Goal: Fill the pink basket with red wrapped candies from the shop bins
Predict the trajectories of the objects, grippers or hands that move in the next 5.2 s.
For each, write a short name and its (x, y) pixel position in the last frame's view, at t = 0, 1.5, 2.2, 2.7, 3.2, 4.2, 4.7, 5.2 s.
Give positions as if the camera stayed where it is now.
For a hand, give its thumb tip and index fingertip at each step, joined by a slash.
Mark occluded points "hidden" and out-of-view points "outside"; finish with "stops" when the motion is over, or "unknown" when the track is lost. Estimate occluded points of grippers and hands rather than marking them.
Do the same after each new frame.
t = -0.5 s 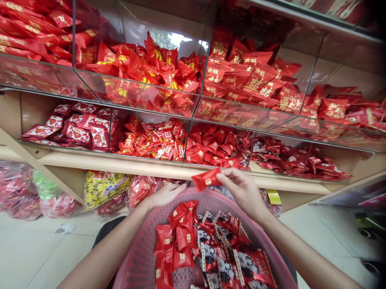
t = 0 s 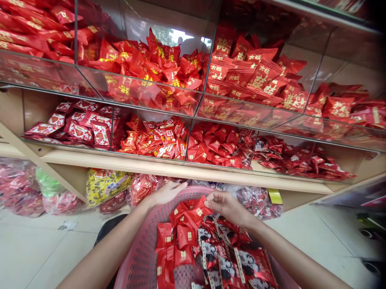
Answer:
small red wrapped candy: (199, 211) (180, 210) (182, 209) (182, 209) (182, 209) hidden hidden hidden
small red wrapped candy: hidden hidden hidden hidden (211, 163) (198, 213) (194, 209) (194, 209)
left hand: (187, 185)/(189, 195) (183, 178)/(188, 192) stops
right hand: (205, 203)/(209, 208) (183, 204)/(184, 202) (201, 162)/(201, 166) (203, 145)/(201, 147) (221, 154)/(218, 157) (202, 205)/(205, 208) (197, 200)/(200, 205) (209, 177)/(208, 183)

